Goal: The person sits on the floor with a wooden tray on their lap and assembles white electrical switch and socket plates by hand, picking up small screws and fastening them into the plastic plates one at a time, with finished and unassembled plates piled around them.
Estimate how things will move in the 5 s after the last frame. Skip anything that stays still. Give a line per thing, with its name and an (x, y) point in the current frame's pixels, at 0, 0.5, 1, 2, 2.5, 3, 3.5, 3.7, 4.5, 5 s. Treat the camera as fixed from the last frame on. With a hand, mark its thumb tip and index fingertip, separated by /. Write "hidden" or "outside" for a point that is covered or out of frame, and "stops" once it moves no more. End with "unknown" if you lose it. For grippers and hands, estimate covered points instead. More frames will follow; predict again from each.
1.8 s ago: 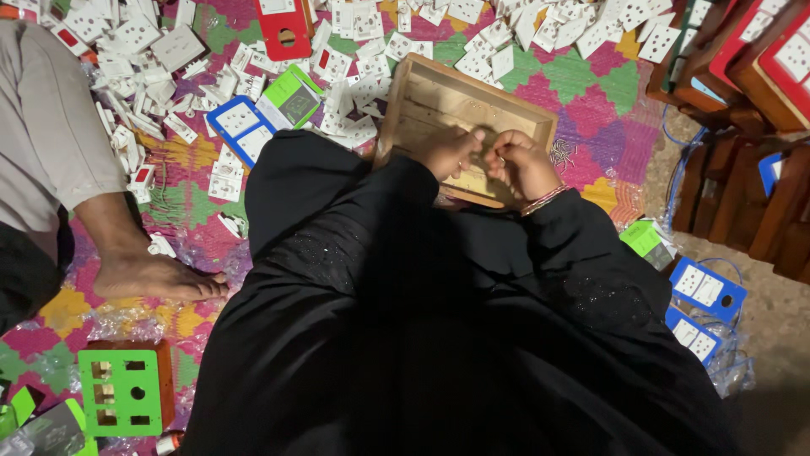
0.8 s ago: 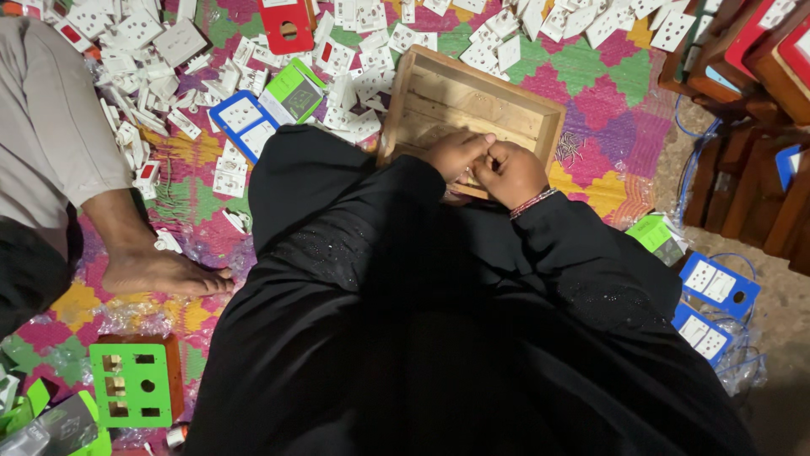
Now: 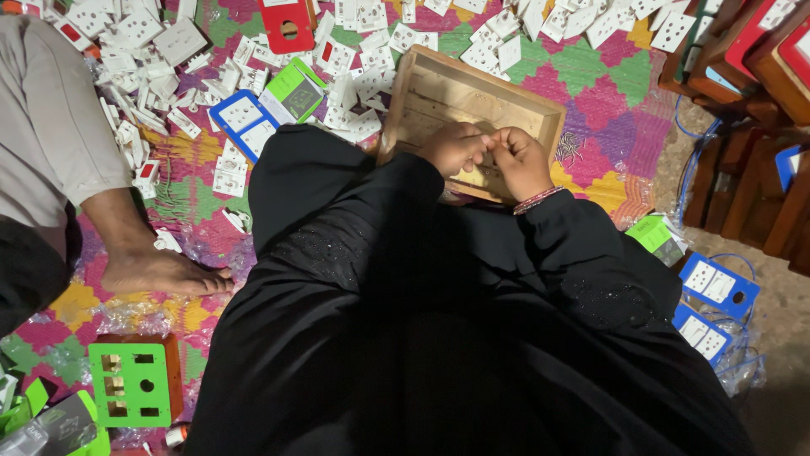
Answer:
right hand: (489, 140)/(487, 143) (488, 148)/(492, 144) (496, 150)/(495, 149) (497, 151)/(497, 150) (498, 152)/(501, 150) (500, 152)/(501, 150) (500, 151)/(502, 150) (501, 153)/(501, 153) (501, 148)/(501, 143) (476, 161)/(484, 168)

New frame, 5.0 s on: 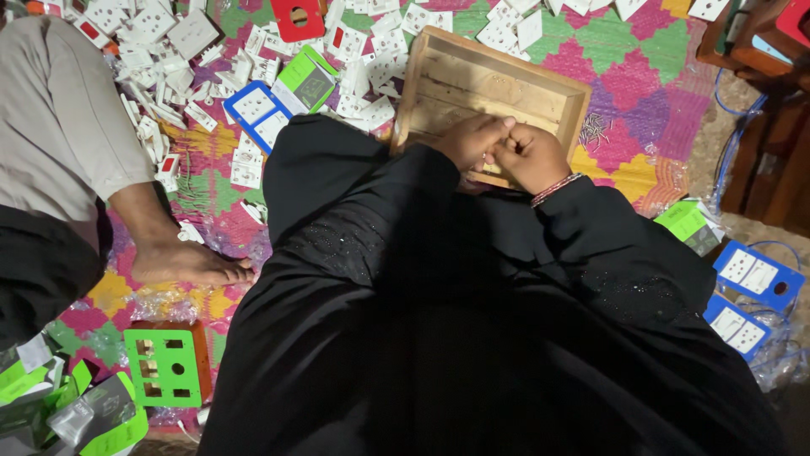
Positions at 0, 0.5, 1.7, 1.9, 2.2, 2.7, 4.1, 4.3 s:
left hand: (512, 120)/(513, 142) (508, 120)/(509, 142) (489, 128)/(488, 134) (493, 124)/(488, 130) (495, 123)/(491, 127) (494, 124)/(489, 130) (503, 120)/(493, 141) (501, 120)/(492, 138)
right hand: (493, 146)/(502, 153) (495, 148)/(497, 149) (507, 138)/(507, 135) (508, 136)/(507, 133) (508, 134)/(507, 131) (509, 135)/(508, 131) (515, 132)/(516, 132) (514, 133)/(516, 133)

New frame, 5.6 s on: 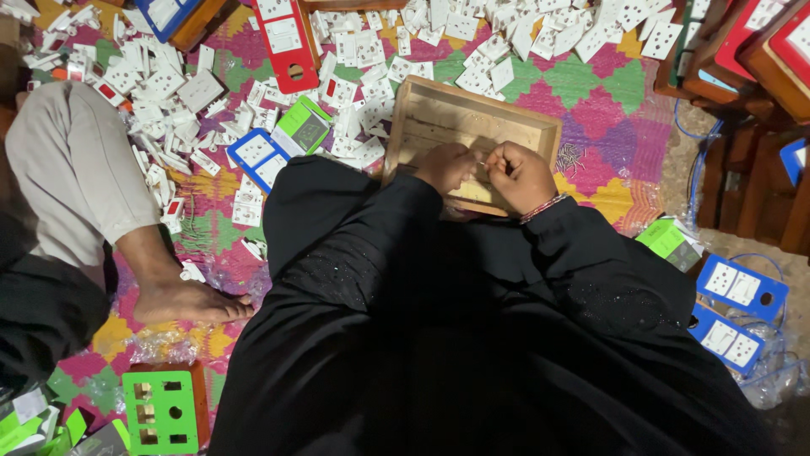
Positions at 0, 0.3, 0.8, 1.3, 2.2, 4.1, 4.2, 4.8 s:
shallow wooden tray: (472, 147) (472, 147) (472, 147) (472, 147) (472, 147) (451, 190) (463, 188) (419, 393)
small metal screw: (482, 163) (482, 165) hidden hidden (490, 148) hidden hidden hidden
left hand: (481, 154)/(475, 169) (481, 152)/(470, 169) (481, 159)/(474, 172) (471, 161)/(469, 167) (492, 136)/(485, 148) (444, 208)/(448, 195) (420, 224)/(422, 212) (382, 406)/(391, 406)
right hand: (490, 169)/(491, 169) (491, 172)/(492, 171) (489, 166)/(489, 166) (475, 169)/(478, 161) (487, 142)/(484, 138) (442, 235)/(445, 212) (447, 243)/(449, 222) (424, 425)/(420, 403)

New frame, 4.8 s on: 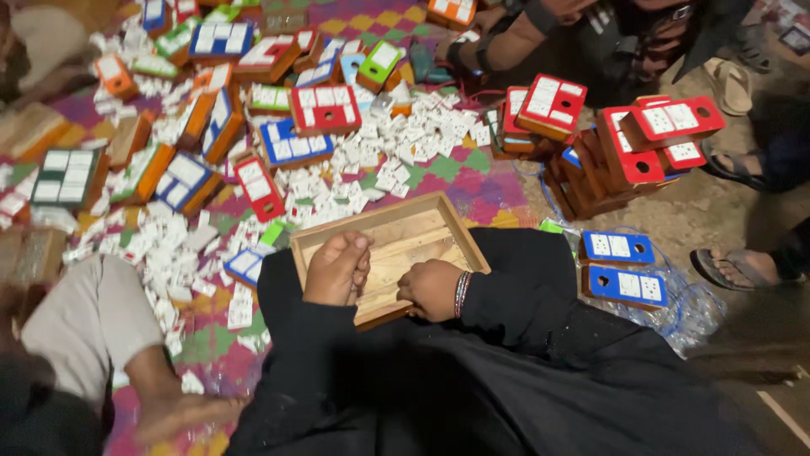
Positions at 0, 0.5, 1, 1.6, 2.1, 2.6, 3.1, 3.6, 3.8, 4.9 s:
shallow wooden tray: (390, 258) (353, 348) (344, 362) stops
small metal screw: hidden hidden hidden hidden hidden (371, 323) (372, 327) (371, 325) (367, 332) (359, 341)
left hand: (362, 241)/(369, 245) (368, 284)/(370, 291) (363, 292)/(372, 297) (352, 302)/(375, 315) (358, 301)/(382, 316) (368, 317)/(378, 319) (368, 315)/(376, 325) (369, 323)/(373, 328) (365, 329)/(368, 336) (358, 333)/(361, 340)
right hand: (412, 316)/(403, 301) (398, 392)/(378, 380) (397, 375)/(391, 364) (363, 348)/(363, 335) (366, 348)/(364, 345) (364, 324)/(360, 325) (372, 324)/(369, 325) (373, 327)/(370, 326) (370, 336)/(369, 333) (368, 343)/(364, 341)

